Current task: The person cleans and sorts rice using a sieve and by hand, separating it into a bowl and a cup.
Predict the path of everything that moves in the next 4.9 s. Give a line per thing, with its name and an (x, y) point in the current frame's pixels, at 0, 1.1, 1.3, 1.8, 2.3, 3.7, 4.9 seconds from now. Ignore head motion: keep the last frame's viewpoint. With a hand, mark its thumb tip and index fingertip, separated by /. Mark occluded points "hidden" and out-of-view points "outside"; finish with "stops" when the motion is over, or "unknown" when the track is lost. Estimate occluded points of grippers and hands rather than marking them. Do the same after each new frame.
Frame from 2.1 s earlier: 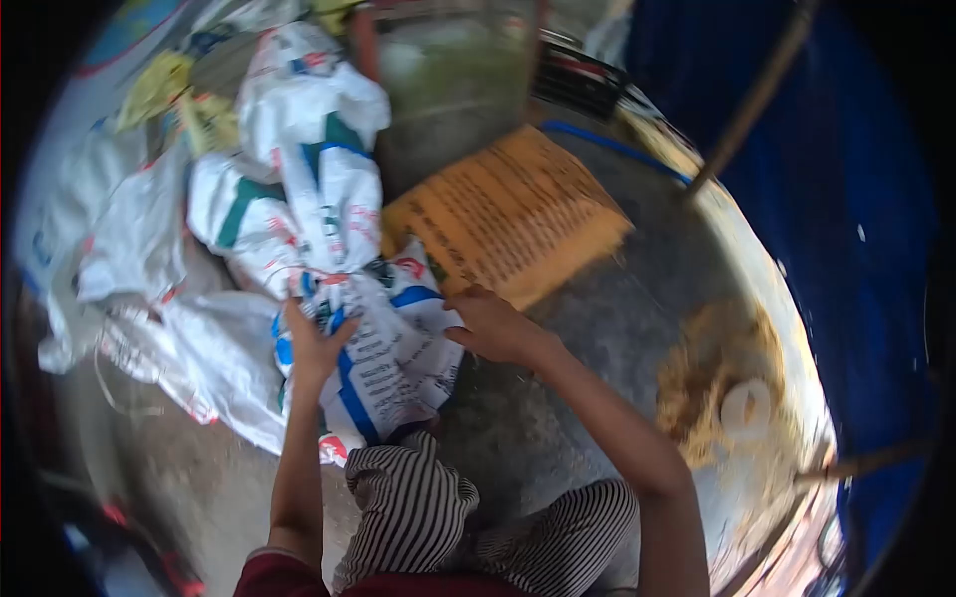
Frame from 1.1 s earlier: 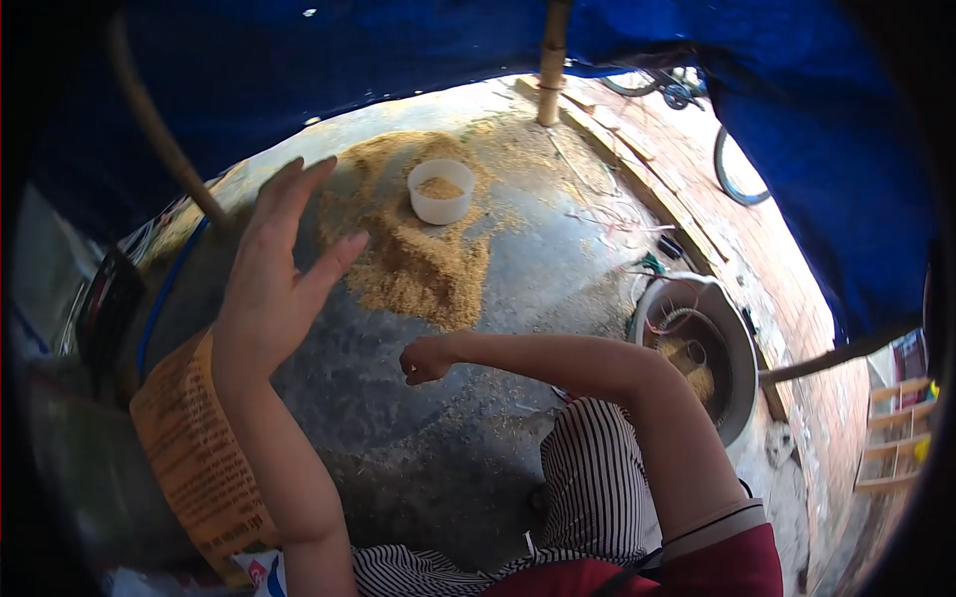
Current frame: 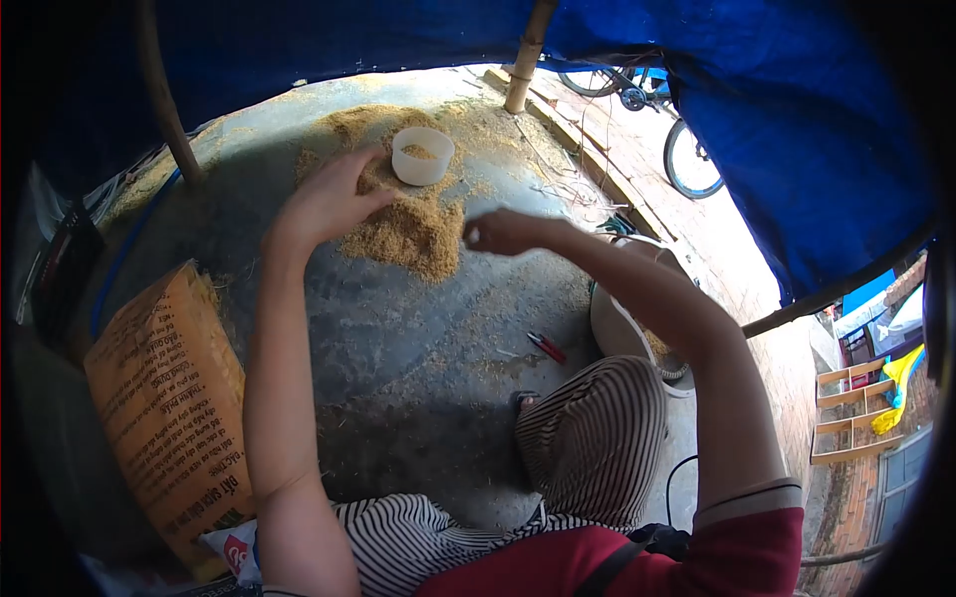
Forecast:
red utility knife: (547, 346) (545, 329) (503, 276) (193, 187) (125, 396) (151, 424) (151, 424)
left hand: (392, 187)/(375, 151) (481, 211)/(476, 201) (479, 222)/(469, 207) (214, 201)/(199, 179) (131, 402)/(116, 399) (447, 120)/(436, 113) (431, 158)/(428, 153)
right hand: (466, 249)/(470, 247) (538, 340)/(539, 325) (496, 266)/(493, 260) (264, 124)/(273, 87) (223, 176)/(222, 154) (539, 101)/(530, 96) (506, 150)/(496, 149)

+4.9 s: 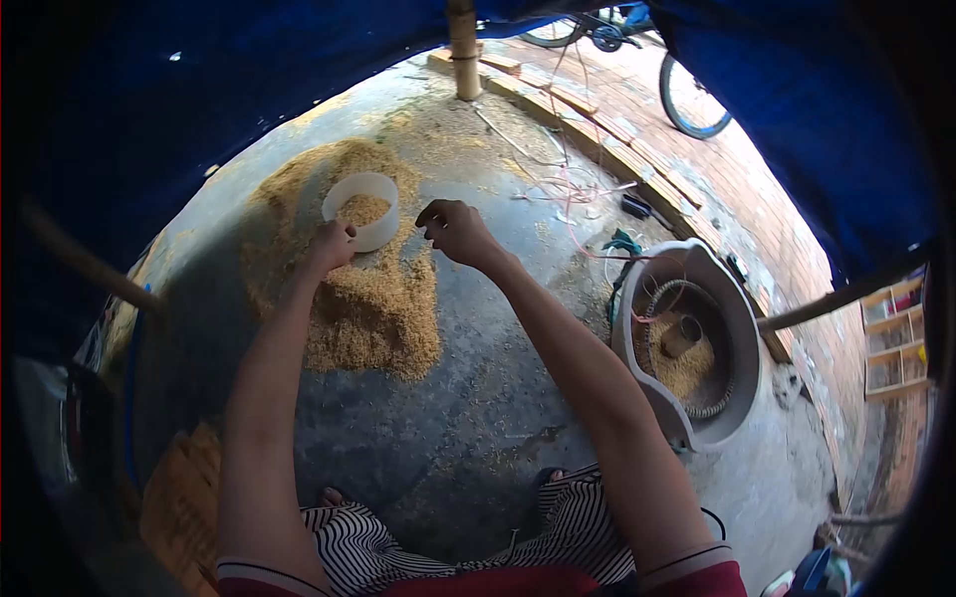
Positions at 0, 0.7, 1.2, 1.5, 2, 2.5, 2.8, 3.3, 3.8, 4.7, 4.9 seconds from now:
white plastic cup: (361, 210) (367, 210) (376, 207) (370, 215) (271, 263) (288, 243) (316, 235) (366, 207) (364, 222) stops
left hand: (355, 243)/(352, 234) (346, 263)/(345, 244) (363, 252)/(356, 239) (354, 252)/(351, 241) (261, 316)/(257, 301) (272, 287)/(270, 269) (305, 278)/(305, 253) (368, 244)/(367, 219) (360, 261)/(369, 231) (126, 358)/(123, 352) (124, 377)/(115, 372)
right hand: (437, 222)/(422, 223) (332, 232)/(334, 224) (375, 255)/(376, 252) (349, 250)/(347, 249) (250, 294)/(252, 293) (296, 222)/(299, 218) (309, 209)/(311, 204) (387, 160)/(384, 163) (367, 188)/(368, 186) (167, 302)/(166, 292) (177, 294)/(176, 284)

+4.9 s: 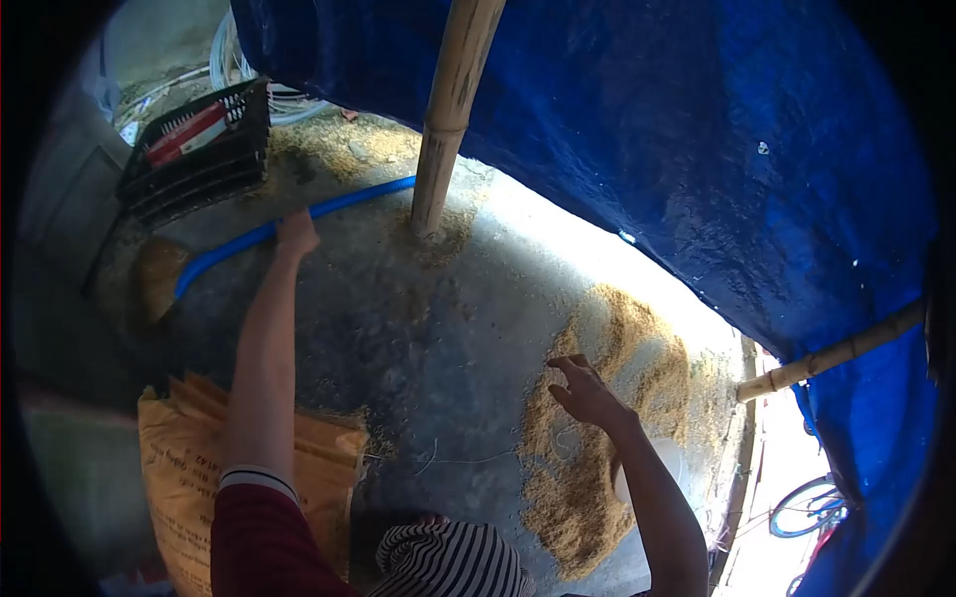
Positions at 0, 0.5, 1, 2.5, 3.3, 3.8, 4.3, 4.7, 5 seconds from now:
straw broom with blue handle: (284, 225) (284, 225) (280, 243) (768, 498) (712, 559) (712, 569) (725, 548) (719, 496) (745, 540)
left hand: (314, 235)/(306, 207) (334, 234)/(324, 201) (312, 242)/(308, 211) (750, 497)/(760, 488) (694, 582)/(705, 581) (685, 472)/(693, 465) (654, 423)/(656, 415) (648, 420)/(650, 413) (647, 417)/(647, 412)
right hand: (554, 387)/(554, 360) (512, 358)/(512, 337) (514, 372)/(513, 354) (689, 555)/(684, 543) outside/(688, 590) outside/(699, 595) (706, 590)/(719, 578) (715, 505)/(720, 495) (748, 568)/(751, 549)

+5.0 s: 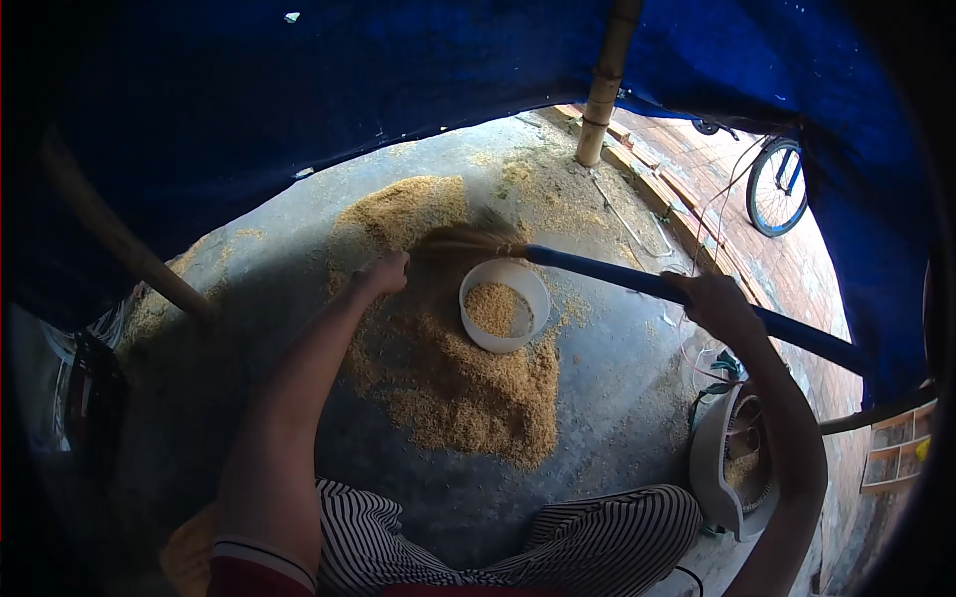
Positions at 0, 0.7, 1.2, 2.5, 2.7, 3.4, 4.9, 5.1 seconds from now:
straw broom with blue handle: (635, 279) (519, 227) (621, 251) (607, 215) (524, 200) (641, 269) (627, 367) (628, 381)
left hand: (401, 275)/(403, 269) (390, 277)/(394, 271) (369, 269)/(372, 265) (342, 234)/(339, 225) (341, 224)/(337, 216) (377, 242)/(376, 239) (439, 319)/(425, 319) (467, 318)/(458, 319)
right hand: (694, 304)/(671, 279) (508, 222)/(512, 218) (708, 262)/(680, 241) (697, 226)/(667, 202) (532, 197)/(513, 197) (719, 288)/(693, 259) (623, 384)/(626, 377) (629, 406)/(627, 390)

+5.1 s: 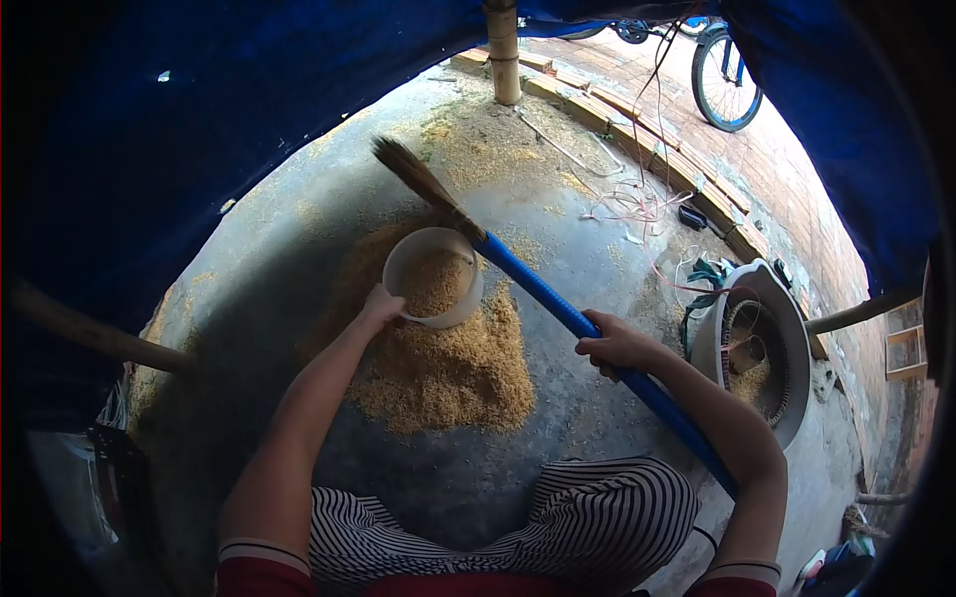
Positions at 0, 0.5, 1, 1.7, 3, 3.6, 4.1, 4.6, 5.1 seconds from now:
white plastic cup: (433, 278) (305, 275) (222, 294) (249, 341) (237, 385) stops
straw broom with blue handle: (575, 321) (591, 347) (465, 345) (477, 335) (447, 325) (467, 359) (502, 342) (565, 364) (583, 296)
left hand: (405, 294)/(400, 298) (284, 297)/(286, 293) (213, 319)/(213, 313) (242, 368)/(229, 361) (338, 356)/(331, 355) (257, 428)/(253, 423) (276, 340)/(278, 343) (264, 349)/(265, 349) (289, 331)/(293, 325)
right hand: (581, 350)/(580, 331) (606, 382)/(610, 352) (531, 390)/(515, 385) (551, 371)/(550, 365) (499, 362)/(499, 358) (535, 383)/(538, 379) (565, 362)/(559, 347) (621, 363)/(610, 349) (668, 305)/(643, 279)

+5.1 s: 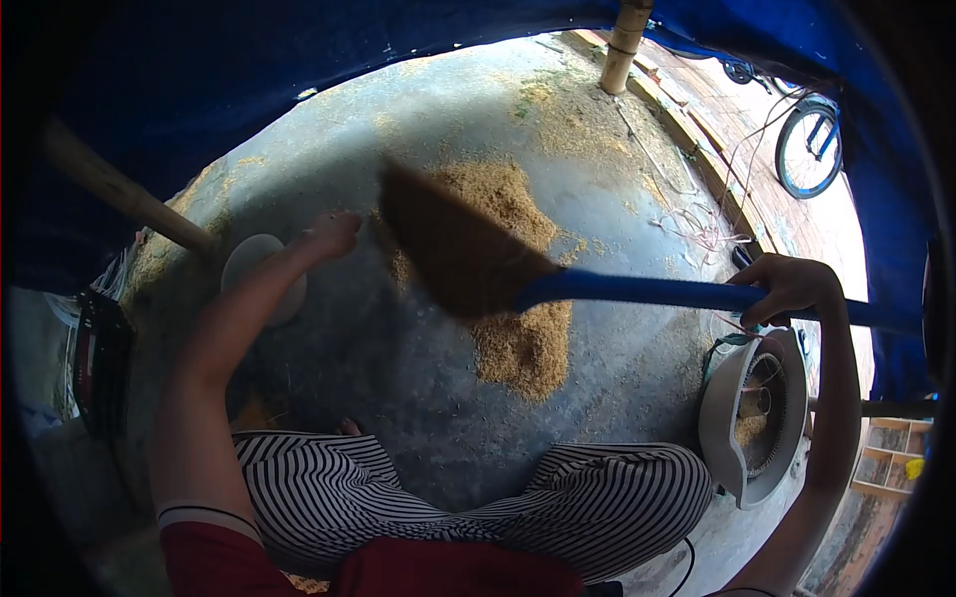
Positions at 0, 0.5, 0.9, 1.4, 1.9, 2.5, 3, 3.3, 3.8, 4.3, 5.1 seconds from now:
straw broom with blue handle: (680, 293) (699, 265) (722, 331) (741, 227) (769, 276) (697, 319) (649, 280) (641, 193) (630, 186) (520, 205) (676, 277)
left hand: (349, 234)/(354, 230) (348, 242)/(350, 242) (345, 232)/(350, 228) (372, 232)/(376, 228) (364, 241)/(367, 235) (384, 244)/(393, 234) (377, 250)/(382, 235) (373, 242)/(378, 237) (348, 226)/(353, 223) (329, 169)/(330, 171) (334, 189)/(333, 184)
right hand: (750, 326)/(730, 297) (764, 290)/(745, 258) (806, 352)/(783, 315) (809, 250)/(789, 209) (830, 340)/(826, 306) (718, 375)/(719, 357) (673, 319)/(674, 296) (656, 219)/(659, 206) (676, 213)/(657, 177) (524, 204)/(486, 192) (685, 330)/(696, 298)

